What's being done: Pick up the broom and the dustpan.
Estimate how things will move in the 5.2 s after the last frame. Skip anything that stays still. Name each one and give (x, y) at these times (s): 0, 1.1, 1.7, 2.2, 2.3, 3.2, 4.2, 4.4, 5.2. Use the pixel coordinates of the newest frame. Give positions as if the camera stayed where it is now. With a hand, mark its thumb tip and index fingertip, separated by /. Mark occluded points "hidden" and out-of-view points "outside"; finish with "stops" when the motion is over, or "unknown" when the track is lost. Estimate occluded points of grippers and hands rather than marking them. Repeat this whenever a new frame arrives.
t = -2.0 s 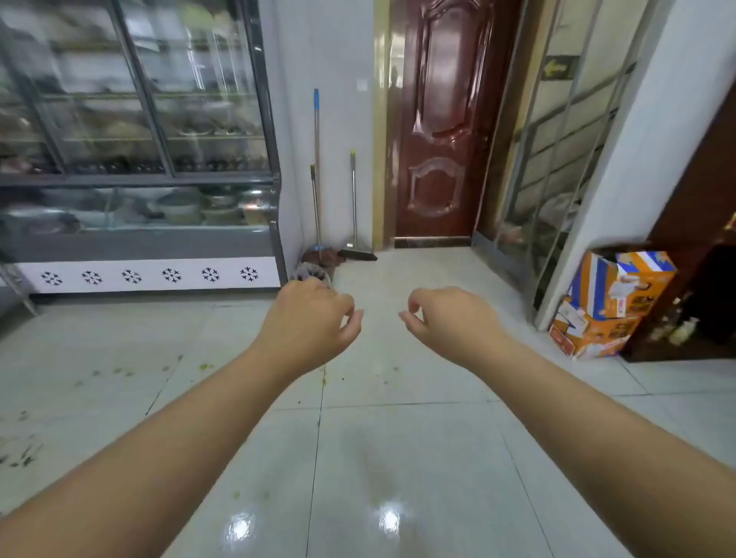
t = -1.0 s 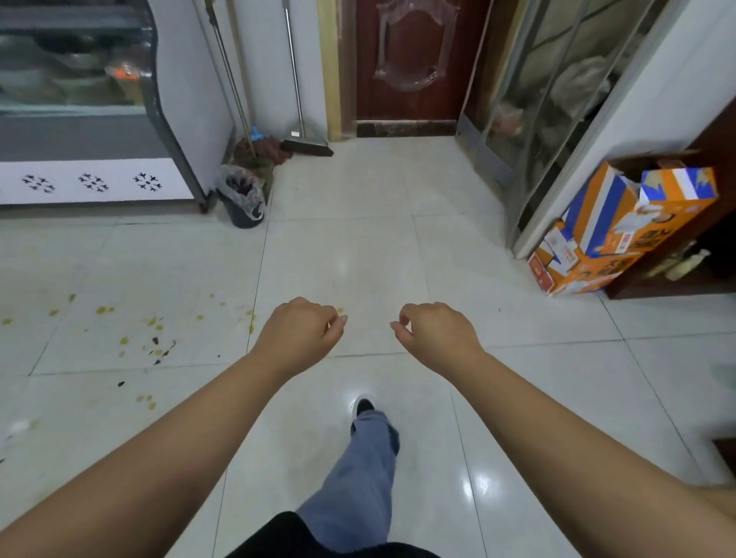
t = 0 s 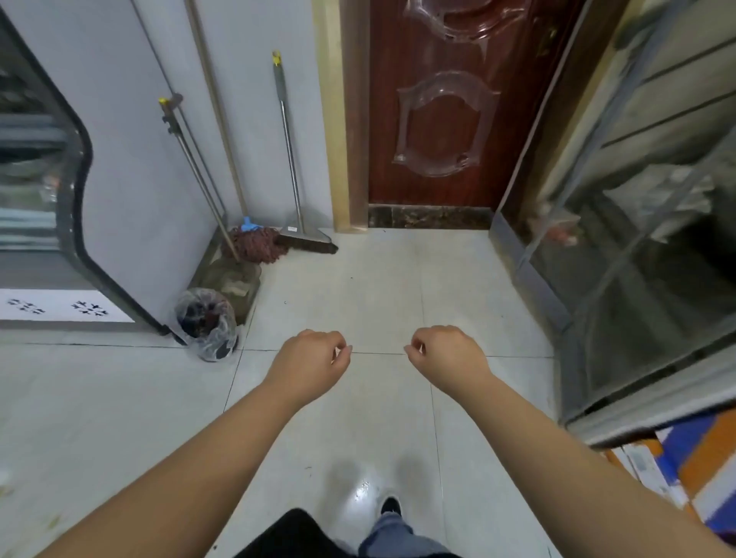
grey broom with yellow tip: (291, 167) (291, 167) (291, 167) (291, 167) (291, 167) (295, 168) (286, 220) (291, 218) (244, 145)
left hand: (346, 338)/(342, 340) (336, 119)/(334, 129) (306, 98)/(306, 109) (261, 100)/(262, 110) (257, 103)/(257, 114) (266, 126)/(269, 135) (290, 141)/(292, 139) (293, 137)/(292, 140) (191, 103)/(199, 103)
right hand: (409, 337)/(415, 343) (360, 121)/(364, 129) (323, 96)/(327, 104) (279, 96)/(282, 103) (272, 99)/(276, 105) (282, 126)/(284, 123) (291, 113)/(300, 111) (288, 118)/(297, 111) (234, 95)/(238, 83)

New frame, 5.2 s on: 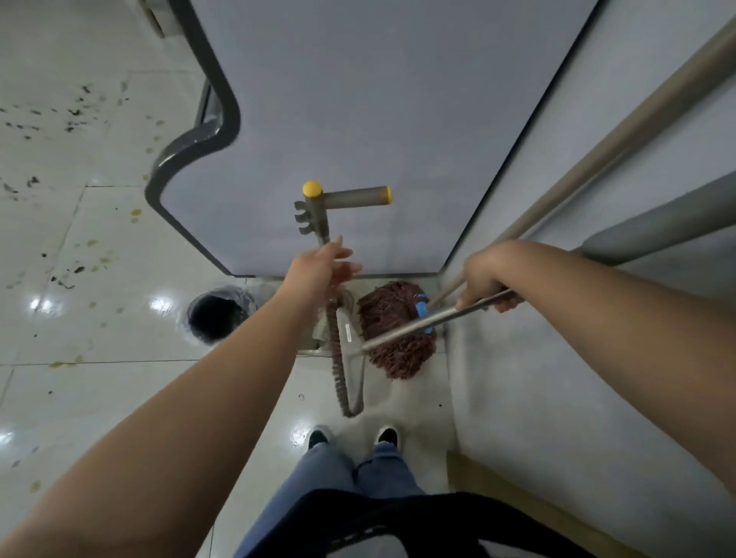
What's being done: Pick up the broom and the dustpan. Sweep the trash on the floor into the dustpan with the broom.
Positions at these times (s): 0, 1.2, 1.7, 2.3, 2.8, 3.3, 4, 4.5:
grey broom with yellow tip: (443, 316) (469, 382) (426, 467) outside outside outside outside outside
long-handled dustpan: (322, 322) (314, 354) (302, 419) (155, 535) outside (25, 543) outside outside
left hand: (340, 241)/(352, 254) (304, 322)/(314, 322) (79, 507)/(149, 531) outside outside outside outside outside
right hand: (455, 305)/(490, 306) (494, 386)/(527, 398) (449, 474)/(453, 445) outside outside outside outside outside

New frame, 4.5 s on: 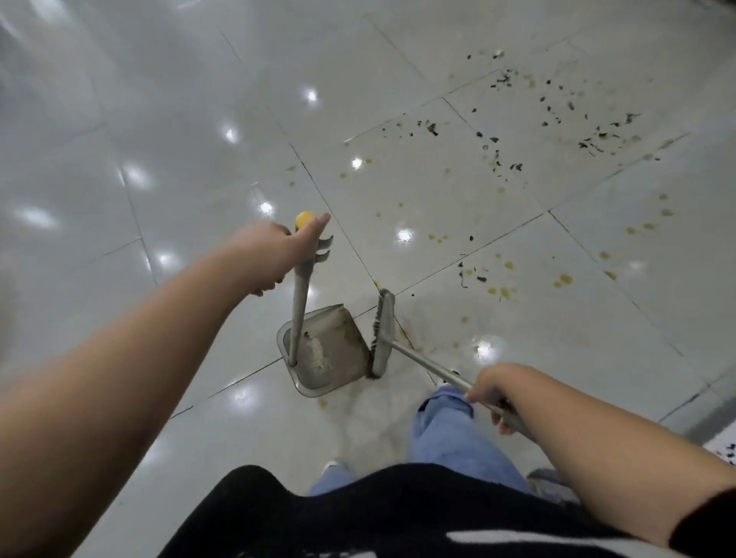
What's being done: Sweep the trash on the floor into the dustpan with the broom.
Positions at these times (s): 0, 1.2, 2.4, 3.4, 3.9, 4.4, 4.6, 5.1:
grey broom with yellow tip: (437, 369) (531, 253) (608, 169) (637, 163) (654, 161) (573, 210) (557, 192) (560, 130)
long-handled dustpan: (317, 350) (363, 267) (524, 196) (581, 146) (547, 133) (457, 91) (444, 74) (469, 2)
left hand: (328, 215)/(293, 269) (423, 169)/(378, 216) (573, 143)/(533, 179) (609, 79)/(568, 107) (564, 14)/(507, 64) outside/(451, 26) outside/(445, 15) outside
right hand: (474, 402)/(495, 413) (550, 277)/(559, 270) (632, 166)/(641, 169) (664, 161)/(672, 165) (677, 163)/(687, 166) (592, 202)/(590, 195) (573, 182)/(581, 166) (515, 130)/(525, 113)

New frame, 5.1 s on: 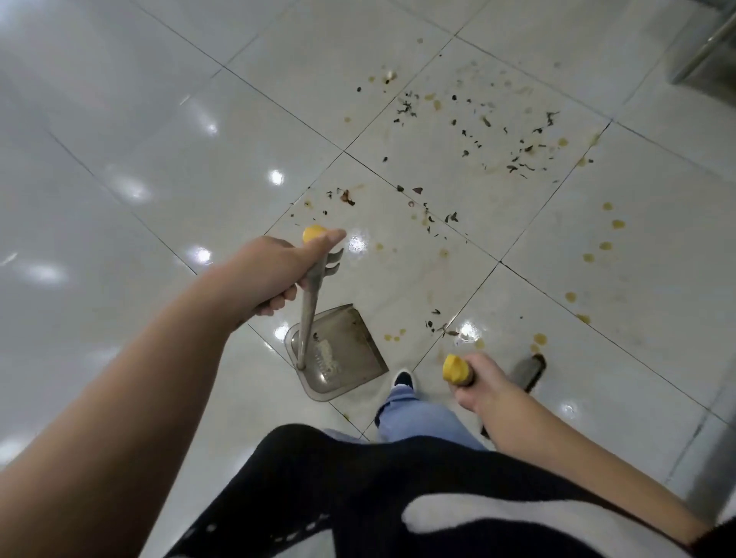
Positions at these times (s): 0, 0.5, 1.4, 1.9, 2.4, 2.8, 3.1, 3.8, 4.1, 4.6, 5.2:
grey broom with yellow tip: (512, 380) (444, 271) (412, 255) (435, 116) (318, 93) (196, 78) (188, 109) (295, 103) (369, 90) (406, 71) (393, 92)
long-handled dustpan: (329, 351) (289, 298) (230, 177) (271, 77) (196, 59) (45, 45) (1, 72) (71, 49) (170, 14) outside outside
left hand: (345, 230)/(310, 284) (315, 161)/(288, 238) (252, 50)/(226, 122) outside/(260, 36) outside outside outside outside/(98, 14) outside outside outside
right hand: (451, 364)/(458, 357) (457, 267)/(457, 263) (420, 268)/(426, 260) (439, 136)/(451, 122) (335, 117)/(336, 99) (215, 103)/(201, 80) (202, 119)/(197, 105) (313, 107)/(309, 105) (390, 97)/(385, 95) (421, 92)/(422, 80) (407, 109)/(408, 104)

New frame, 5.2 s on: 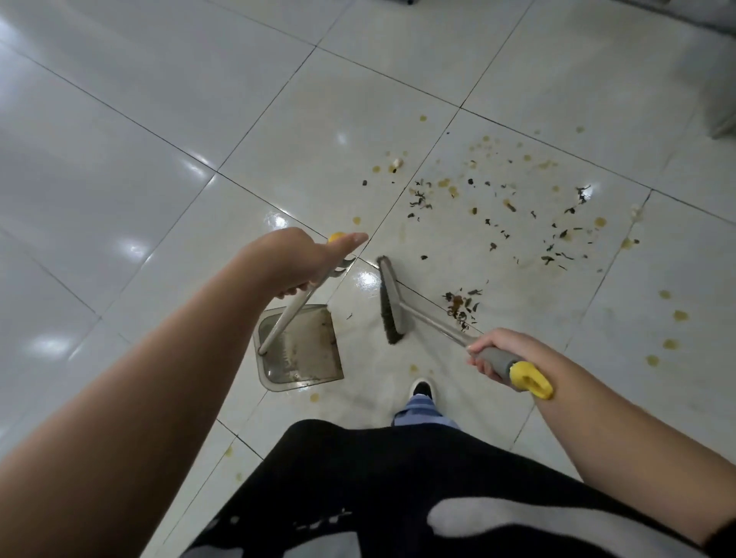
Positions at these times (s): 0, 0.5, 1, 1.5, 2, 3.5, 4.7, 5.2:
grey broom with yellow tip: (446, 330) (446, 327) (319, 358) (396, 339) (399, 345) (401, 384) (387, 354) (376, 353)
long-handled dustpan: (294, 347) (281, 358) (213, 370) (215, 373) (225, 369) (221, 373) (220, 362) (217, 363)
left hand: (368, 235)/(314, 284) (370, 237)/(316, 284) (284, 251)/(238, 303) (283, 251)/(240, 301) (310, 241)/(260, 292) (314, 240)/(265, 293) (304, 232)/(259, 286) (295, 238)/(252, 292)
right hand: (467, 353)/(470, 356) (464, 359)/(465, 357) (323, 357)/(320, 362) (416, 337)/(409, 340) (420, 362)/(422, 366) (417, 451)/(426, 415) (407, 395)/(404, 389) (395, 360)/(391, 367)

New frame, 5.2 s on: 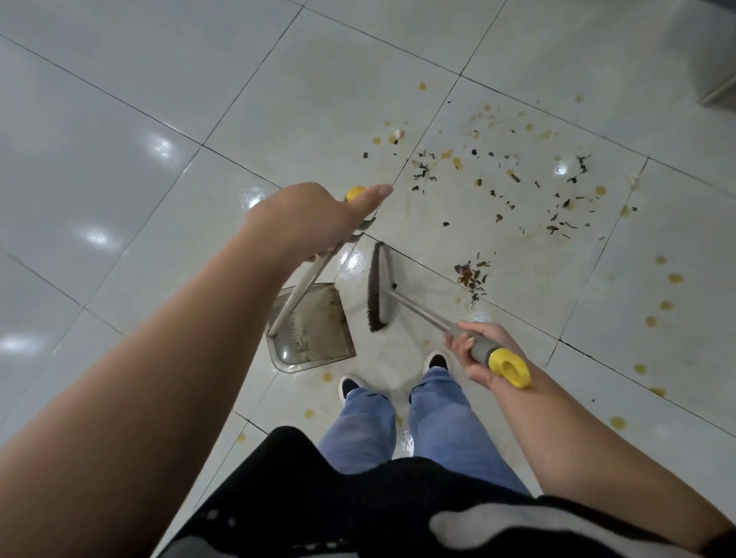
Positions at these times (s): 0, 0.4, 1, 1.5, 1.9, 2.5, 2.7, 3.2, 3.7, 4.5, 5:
grey broom with yellow tip: (435, 319) (441, 299) (416, 304) (455, 293) (412, 299) (435, 290) (427, 239) (395, 65) (327, 69) (442, 194) (445, 161)
long-handled dustpan: (307, 328) (326, 333) (304, 338) (290, 334) (272, 327) (241, 319) (257, 265) (260, 51) outside (232, 47) (268, 57)
left hand: (394, 184)/(335, 249) (429, 186)/(403, 245) (400, 194)/(336, 256) (391, 177)/(329, 249) (373, 179)/(348, 243) (327, 141)/(267, 198) (308, 74)/(245, 133) outside outside outside outside
right hand: (455, 325)/(453, 331) (448, 333)/(446, 340) (429, 319)/(428, 326) (471, 330)/(467, 324) (415, 334)/(414, 332) (449, 326)/(450, 324) (448, 276)/(449, 275) (420, 63)/(411, 89) (346, 77)/(336, 83) (463, 221)/(459, 226) (458, 188)/(459, 190)

